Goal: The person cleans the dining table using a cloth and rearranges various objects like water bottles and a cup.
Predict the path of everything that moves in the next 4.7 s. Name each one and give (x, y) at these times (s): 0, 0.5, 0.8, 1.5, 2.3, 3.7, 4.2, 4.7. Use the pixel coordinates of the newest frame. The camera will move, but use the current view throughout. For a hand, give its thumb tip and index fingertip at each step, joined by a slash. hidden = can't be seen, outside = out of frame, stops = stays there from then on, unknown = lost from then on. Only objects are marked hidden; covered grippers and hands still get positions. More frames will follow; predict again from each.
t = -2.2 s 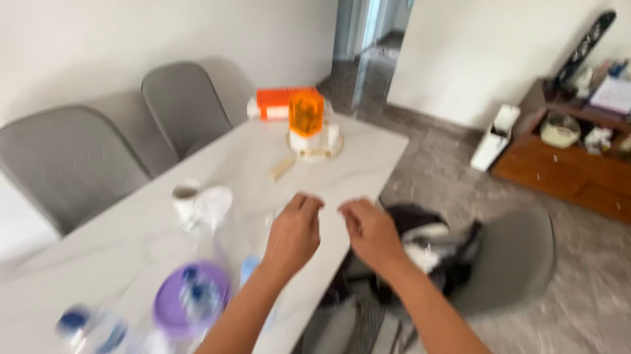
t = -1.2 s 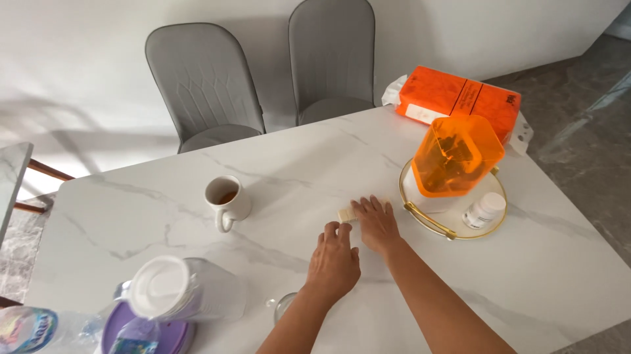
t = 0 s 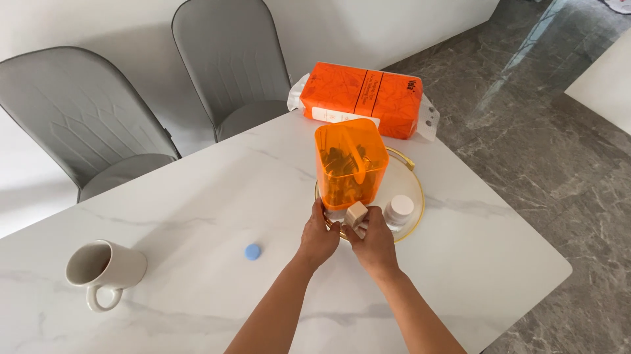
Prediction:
small beige box: (356, 216) (346, 221) (338, 225) stops
clear pitcher with white lid: outside outside outside outside (494, 135) (394, 154) stops
small clear glass cup: outside outside outside outside outside outside outside (319, 278)
left hand: (337, 226)/(321, 197) (306, 239)/(297, 218) outside/(105, 333) outside (300, 161)/(293, 151) (285, 216)/(295, 208) outside (291, 313)/(294, 299)
right hand: (344, 225)/(360, 215) (328, 225)/(346, 205) (167, 345)/(164, 294) outside/(83, 327) (450, 151)/(533, 96) (392, 188)/(421, 165) outside/(212, 318) (325, 301)/(327, 251)

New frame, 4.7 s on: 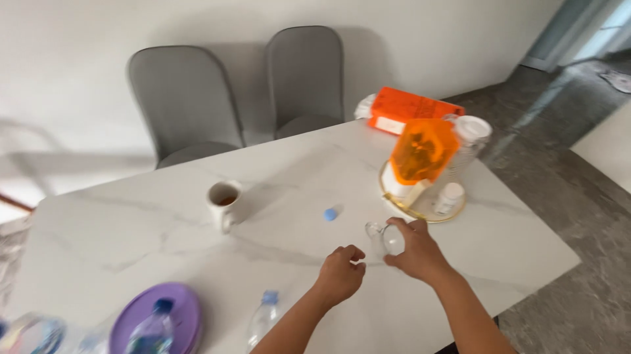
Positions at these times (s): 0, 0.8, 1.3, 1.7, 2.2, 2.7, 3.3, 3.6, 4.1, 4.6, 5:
small clear glass cup: (388, 239) (423, 204) (424, 203) (427, 197) (437, 207) stops
light blue bottle cap: (331, 213) (331, 213) (331, 213) (331, 213) (316, 225) (271, 273) (253, 267) (236, 252) (184, 265) (166, 279) outside
clear bottle with light blue neck and pale label: (262, 321) hidden hidden hidden hidden (260, 323) (247, 302) (235, 288) (189, 325) outside outside
Aqua bottle with dark blue cap: (151, 332) (151, 332) (151, 332) (151, 332) (151, 332) (151, 332) (151, 332) (151, 332) (151, 332) (144, 351) outside
left hand: (362, 266)/(361, 259) (405, 248)/(401, 225) (392, 221)/(384, 199) (394, 222)/(389, 200) (288, 260)/(277, 246) (280, 324)/(258, 288) (273, 300)/(253, 265) (263, 288)/(239, 257) (225, 322)/(170, 272) outside outside
right hand: (388, 262)/(391, 224) (419, 225)/(427, 192) (422, 224)/(422, 195) (429, 208)/(427, 195) (315, 235)/(311, 221) (276, 276)/(268, 272) (238, 255)/(282, 258) (227, 258)/(252, 256) (165, 283)/(204, 270) (158, 293)/(176, 290) outside

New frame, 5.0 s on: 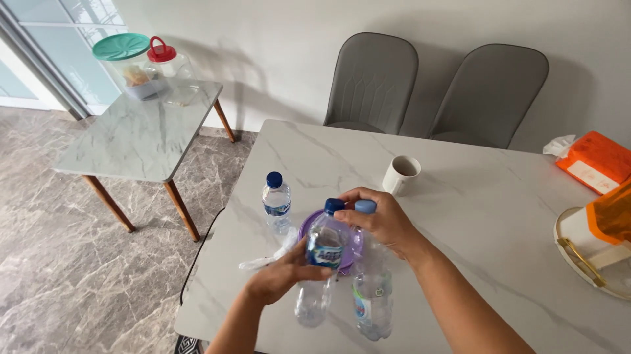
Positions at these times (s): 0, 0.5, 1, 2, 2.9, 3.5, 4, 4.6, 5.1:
light blue bottle cap: (365, 206) (316, 186) (215, 152) hidden hidden hidden hidden (388, 163) (323, 130)
clear bottle with light blue neck and pale label: (371, 280) (305, 268) (222, 218) (293, 233) (308, 240) hidden hidden hidden (323, 157)
Aqua bottle with dark blue cap: (322, 261) (270, 262) (188, 223) (247, 218) (256, 219) (394, 223) (420, 223) (368, 220) (346, 181)
Aqua bottle with dark blue cap: (277, 202) (277, 202) (285, 205) (287, 211) (293, 229) (427, 240) (451, 235) (402, 219) (387, 168)
round container with purple lid: (325, 241) (325, 241) (325, 241) (325, 241) (356, 231) (499, 239) (536, 229) (532, 233) (532, 233)
left hand: (328, 274)/(323, 231) (247, 248)/(291, 246) (167, 202)/(218, 203) (236, 190)/(274, 193) (244, 201)/(280, 208) (374, 203)/(411, 216) (399, 201)/(435, 212) (347, 197)/(370, 203) (358, 193)/(336, 177)
right hand: (339, 217)/(338, 205) (296, 180)/(303, 193) (278, 191)/(292, 179) (281, 144)/(298, 173) (330, 252)/(324, 224) (464, 254)/(460, 226) (498, 245)/(493, 215) (396, 200)/(394, 201) (370, 180)/(391, 157)

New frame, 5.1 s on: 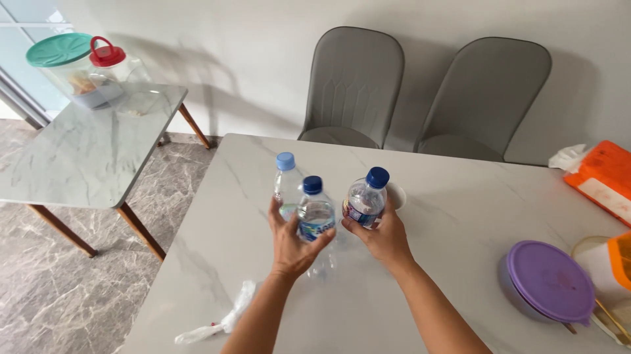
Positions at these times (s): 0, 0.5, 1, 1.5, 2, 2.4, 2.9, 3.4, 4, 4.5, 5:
light blue bottle cap: (285, 160) (293, 168) (291, 167) (302, 179) (302, 179) (302, 179) hidden hidden hidden hidden hidden
clear bottle with light blue neck and pale label: (288, 192) (295, 195) (295, 193) (301, 201) (301, 201) (301, 201) hidden hidden hidden hidden hidden
Aqua bottle with dark blue cap: (315, 222) (324, 220) (324, 221) (324, 222) (330, 225) (330, 225) hidden hidden hidden hidden hidden
left hand: (332, 233)/(307, 212) (346, 240)/(314, 199) (344, 247)/(313, 202) (341, 247)/(316, 212) (338, 245)/(315, 218) (215, 243)/(218, 243) outside outside outside outside outside
right hand: (344, 222)/(371, 188) (341, 227)/(365, 194) (344, 226)/(372, 188) (346, 230)/(374, 190) (367, 221)/(402, 188) (235, 236)/(235, 211) outside outside outside outside outside

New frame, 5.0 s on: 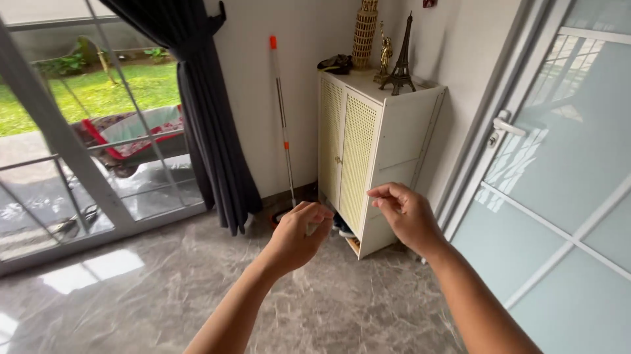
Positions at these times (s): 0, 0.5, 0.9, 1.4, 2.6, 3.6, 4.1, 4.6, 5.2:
yellow and gray cleaning cloth: (335, 66) (335, 66) (335, 66) (351, 77) (512, 331) hidden hidden hidden hidden
left hand: (330, 223)/(329, 217) (308, 114)/(307, 112) (334, 93)/(333, 87) (350, 85)/(351, 89) outside unknown
right hand: (380, 202)/(371, 197) (345, 100)/(342, 98) (362, 88)/(362, 84) (371, 81)/(375, 75) outside unknown

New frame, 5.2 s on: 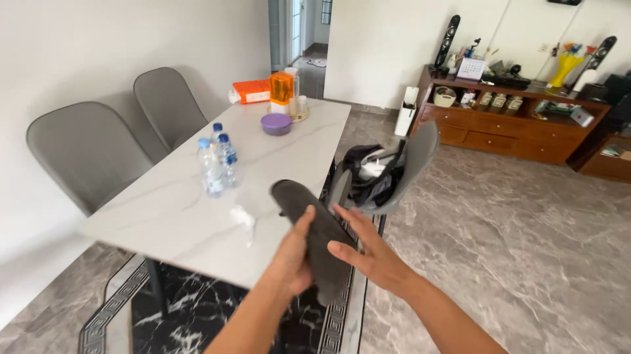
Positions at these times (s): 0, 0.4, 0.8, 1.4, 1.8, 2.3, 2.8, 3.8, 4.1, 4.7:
yellow and gray cleaning cloth: (317, 236) (344, 163) (302, 186) (314, 153) (330, 132) (330, 129) (294, 179) (215, 164) (239, 162) (323, 158)
left hand: (309, 209)/(335, 219) (312, 148)/(328, 152) (276, 195)/(275, 199) (308, 169)/(300, 166) (321, 145)/(315, 143) (316, 151)/(309, 146) (274, 177)/(267, 175) (245, 187)/(239, 194) (246, 186)/(236, 188) (292, 188)/(286, 189)
right hand: (333, 250)/(333, 216) (347, 156)/(340, 149) (304, 196)/(293, 186) (304, 156)/(296, 151) (318, 131)/(314, 126) (317, 127)/(317, 121) (295, 191)/(289, 181) (199, 169)/(187, 166) (225, 170)/(213, 165) (312, 164)/(304, 154)

